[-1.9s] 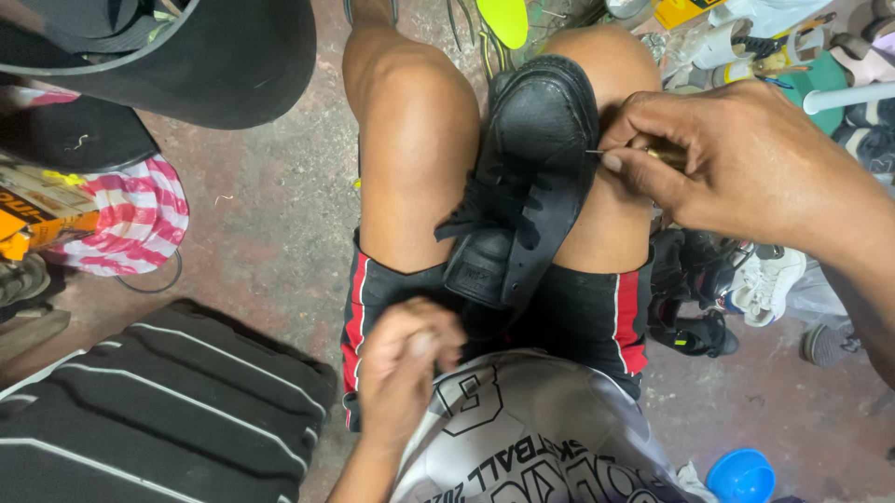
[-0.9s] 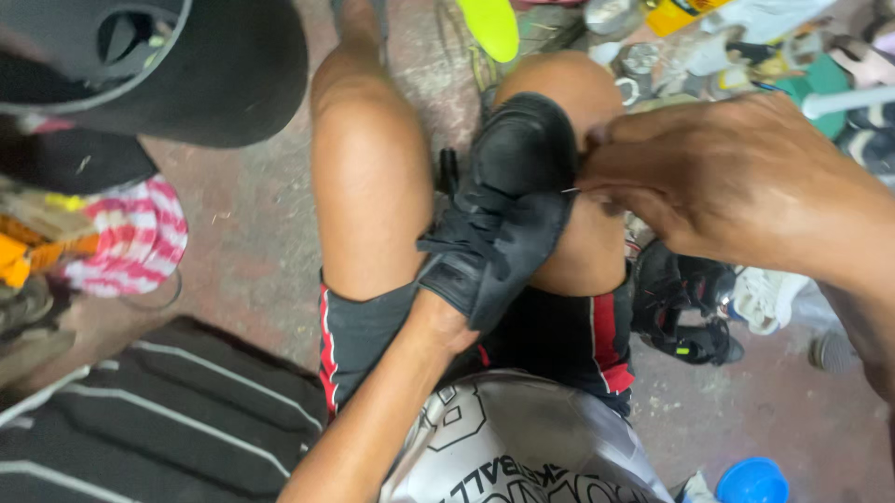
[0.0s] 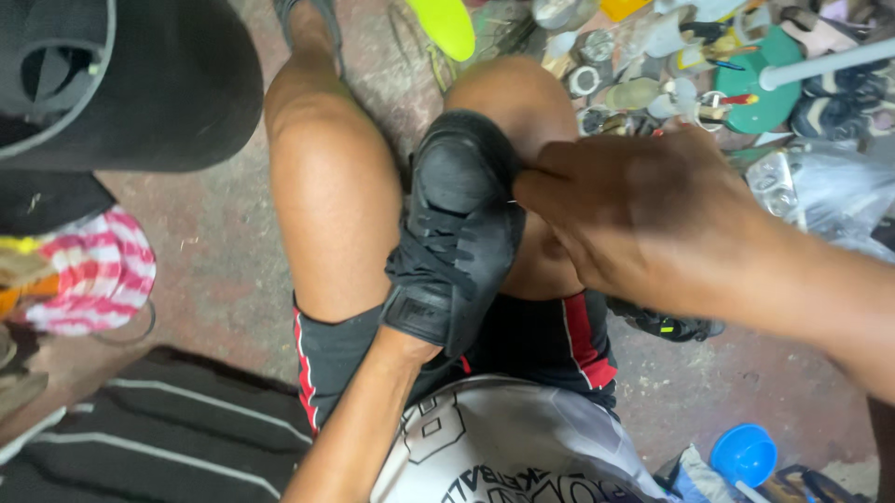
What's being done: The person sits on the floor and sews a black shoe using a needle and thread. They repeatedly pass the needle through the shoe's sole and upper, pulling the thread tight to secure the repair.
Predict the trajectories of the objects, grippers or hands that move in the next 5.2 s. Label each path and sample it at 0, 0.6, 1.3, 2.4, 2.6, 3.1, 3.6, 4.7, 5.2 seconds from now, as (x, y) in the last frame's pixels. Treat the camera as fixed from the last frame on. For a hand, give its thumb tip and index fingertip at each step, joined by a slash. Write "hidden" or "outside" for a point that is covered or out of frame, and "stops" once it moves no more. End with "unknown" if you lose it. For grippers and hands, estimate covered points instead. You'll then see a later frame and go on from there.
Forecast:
black lace-up sneaker: (456, 235) (463, 211) (435, 218) (447, 248) (445, 245) (445, 253) (437, 254) (432, 256) (430, 264)
brass-handled sewing awl: (574, 207) (614, 211) hidden (556, 197) (553, 190) (547, 194) (540, 197) (550, 205) (557, 221)
black sewing thread: hidden (540, 159) (540, 159) hidden hidden hidden hidden (555, 179) (562, 174)
left hand: (459, 245)/(473, 234) (462, 243)/(477, 232) (461, 241)/(475, 231) (459, 240)/(471, 230) (457, 243)/(468, 233) (452, 263)/(463, 252) (454, 254)/(464, 243) (426, 278)/(438, 256) (417, 318)/(426, 298)
right hand: (556, 214)/(563, 213) (439, 372)/(484, 317) (445, 357)/(458, 296) (609, 192)/(578, 190) (616, 190)/(577, 183) (584, 219)/(576, 196) (527, 225)/(573, 183) (554, 214)/(566, 198) (555, 236)/(573, 226)

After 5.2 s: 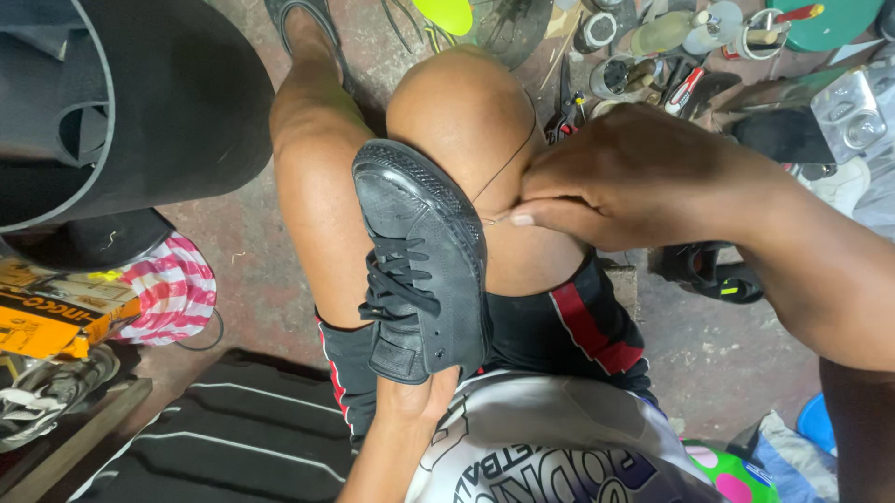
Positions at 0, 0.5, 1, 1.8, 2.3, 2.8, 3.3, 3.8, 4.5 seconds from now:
black lace-up sneaker: (425, 261) (433, 263) (451, 293) (451, 293) (451, 293) (451, 293) (451, 293) (451, 293) (418, 268)
brass-handled sewing awl: (520, 214) (572, 211) (583, 216) (529, 250) (573, 221) (560, 174) hidden hidden (496, 219)
black sewing thread: (503, 170) (516, 166) (516, 169) (523, 166) (498, 239) (477, 235) (486, 143) (487, 233) (449, 141)
left hand: (421, 315)/(432, 292) (427, 356)/(428, 340) (315, 362)/(296, 345) (438, 234)/(436, 225) (453, 259)/(429, 208) (464, 267)/(459, 162) (477, 254)/(407, 125) (470, 276)/(403, 111) (389, 365)/(368, 354)
right hand: (524, 228)/(547, 213) (563, 232)/(569, 224) (553, 239)/(557, 235) (498, 275)/(535, 258) (510, 240)/(528, 228) (510, 210)/(518, 205) (559, 116)/(547, 93) (534, 216)/(513, 184) (450, 254)/(452, 179)

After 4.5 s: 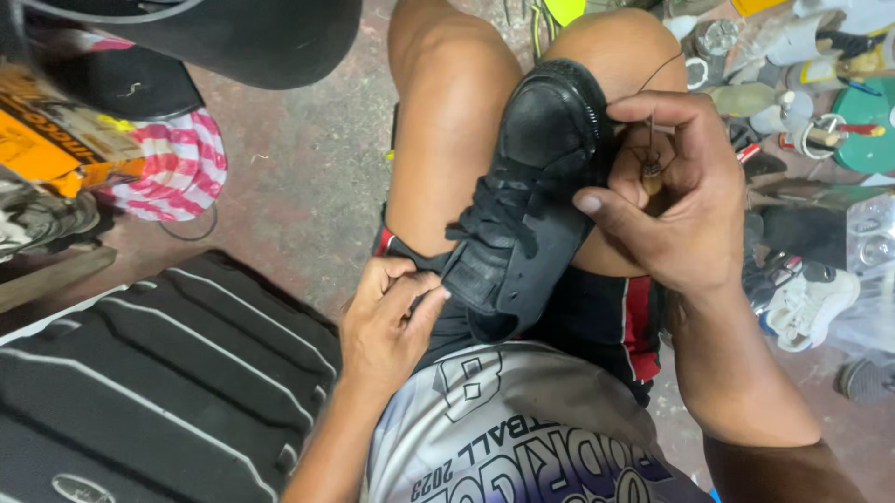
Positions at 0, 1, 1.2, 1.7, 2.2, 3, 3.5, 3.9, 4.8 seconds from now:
black lace-up sneaker: (529, 203) (534, 204) (526, 196) (529, 191) (514, 212) (496, 218) (506, 215) (501, 229) (500, 226)
brass-handled sewing awl: (652, 173) (647, 164) (639, 160) (640, 149) (632, 181) (652, 178) (634, 159) hidden hidden
black sewing thread: (660, 70) (679, 79) (649, 59) (671, 38) (662, 59) (662, 59) (641, 28) (606, 42) (575, 75)
left hand: (447, 292)/(434, 273) (355, 339)/(345, 371) (354, 367)/(356, 379) (496, 298)/(493, 291) (493, 289)/(500, 288) (474, 305)/(490, 276) (475, 306)/(492, 288) (468, 324)/(486, 304) (480, 307)/(492, 280)
right hand: (580, 196)/(625, 117) (564, 185)/(606, 109) (568, 181)/(615, 109) (561, 179)/(608, 99) (560, 200)/(594, 120) (591, 205)/(614, 168) (579, 144)/(590, 155) (551, 132)/(568, 153) (610, 108)/(609, 142)

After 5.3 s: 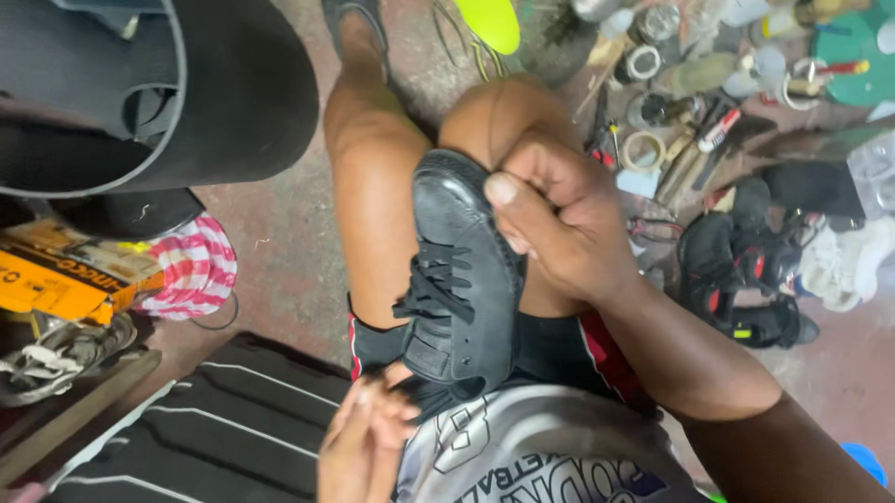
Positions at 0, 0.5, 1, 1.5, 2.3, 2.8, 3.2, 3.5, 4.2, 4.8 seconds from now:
black lace-up sneaker: (466, 274) (449, 285) (461, 278) (457, 276) (460, 282) (465, 277) (459, 270) (449, 265) (462, 272) (457, 273)
brass-handled sewing awl: hidden hidden hidden (566, 213) (513, 249) (517, 237) (503, 232) (481, 225) hidden hidden
black sewing thread: (491, 129) (486, 130) (488, 131) (515, 149) (554, 177) stops
left hand: (368, 393)/(389, 387) (396, 410)/(388, 385) (442, 377)/(447, 318) (345, 319)/(440, 240) (356, 320)/(449, 251) (376, 336)/(445, 251) (377, 332)/(449, 256) (383, 333)/(443, 266) (453, 331)/(499, 297) (459, 331)/(480, 289)
right hand: (501, 187)/(509, 210) (489, 182)/(506, 207) (494, 182)/(509, 207) (560, 156)/(545, 172) (549, 270)/(516, 235) (569, 274)/(525, 231) (561, 263)/(508, 221) (549, 272)/(484, 215) (518, 244)/(508, 228) (519, 252)/(490, 230)

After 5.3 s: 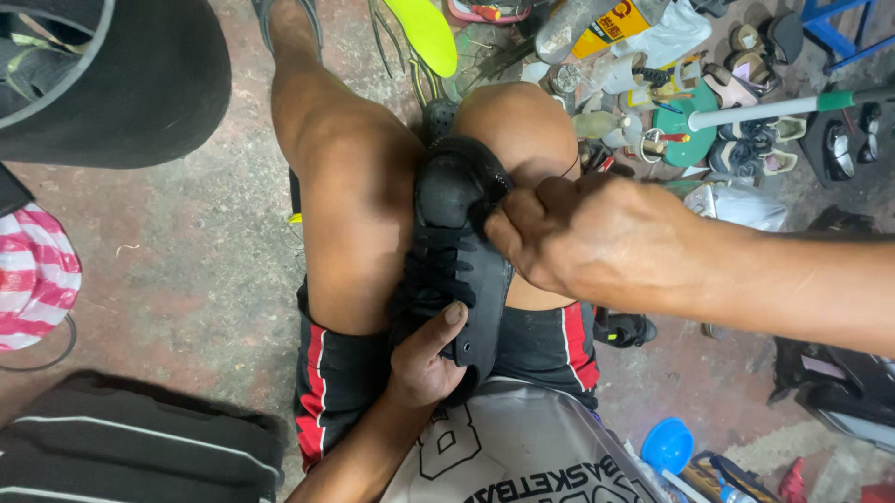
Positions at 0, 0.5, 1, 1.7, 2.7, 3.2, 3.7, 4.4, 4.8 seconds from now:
black lace-up sneaker: (459, 260) (467, 260) (463, 260) (462, 256) (455, 271) (474, 255) (488, 245) (498, 216) (517, 196)
black sewing thread: (571, 168) (571, 168) (571, 168) (571, 168) (571, 168) (523, 212) (464, 267) (597, 154) (629, 146)
left hand: (457, 314)/(472, 288) (448, 308)/(466, 278) (480, 325)/(473, 297) (463, 322)/(473, 299) (370, 354)/(363, 347) (413, 357)/(366, 299) (259, 374)/(259, 364) (460, 297)/(446, 298) (480, 349)/(478, 347)
right hand: (547, 229)/(521, 210) (545, 229)/(521, 204) (545, 226)/(517, 208) (533, 227)/(500, 197) (481, 298)/(477, 274) (501, 267)/(501, 250) (509, 253)/(511, 239) (502, 266)/(496, 240) (506, 268)/(512, 250)

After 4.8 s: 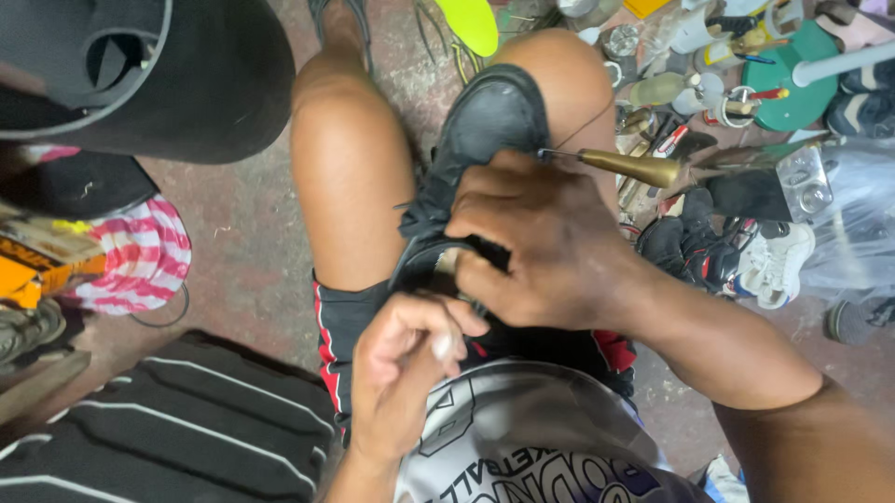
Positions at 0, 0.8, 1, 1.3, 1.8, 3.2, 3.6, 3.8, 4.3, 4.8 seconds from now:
black lace-up sneaker: (473, 184) (437, 218) (446, 216) (445, 226) (450, 240) (446, 260) (450, 265) (445, 267) (435, 273) (433, 273)
brass-handled sewing awl: (624, 165) (624, 165) (601, 162) (578, 156) (563, 164) hidden (592, 189) (585, 192) (602, 189) (595, 217)
black sewing thread: (585, 126) (643, 88) (643, 88) (643, 88) (643, 88) (643, 88) (652, 111) (608, 130) (590, 143) (597, 145)
left hand: (452, 333)/(451, 331) (462, 267)/(458, 282) (462, 248)/(457, 260) (462, 272)/(456, 279) (469, 272)/(462, 272) (461, 312)/(461, 296) (459, 302)/(472, 274) (436, 296)/(456, 272) (420, 334)/(420, 315) (436, 362)/(443, 342)
right hand: (466, 255)/(469, 238) (550, 284)/(553, 222) (597, 185)/(594, 130) (600, 174)/(592, 156) (621, 174)/(594, 160) (598, 218)/(608, 204) (534, 197)/(582, 154) (564, 220)/(619, 175) (583, 212)/(642, 177) (567, 245)/(610, 210)

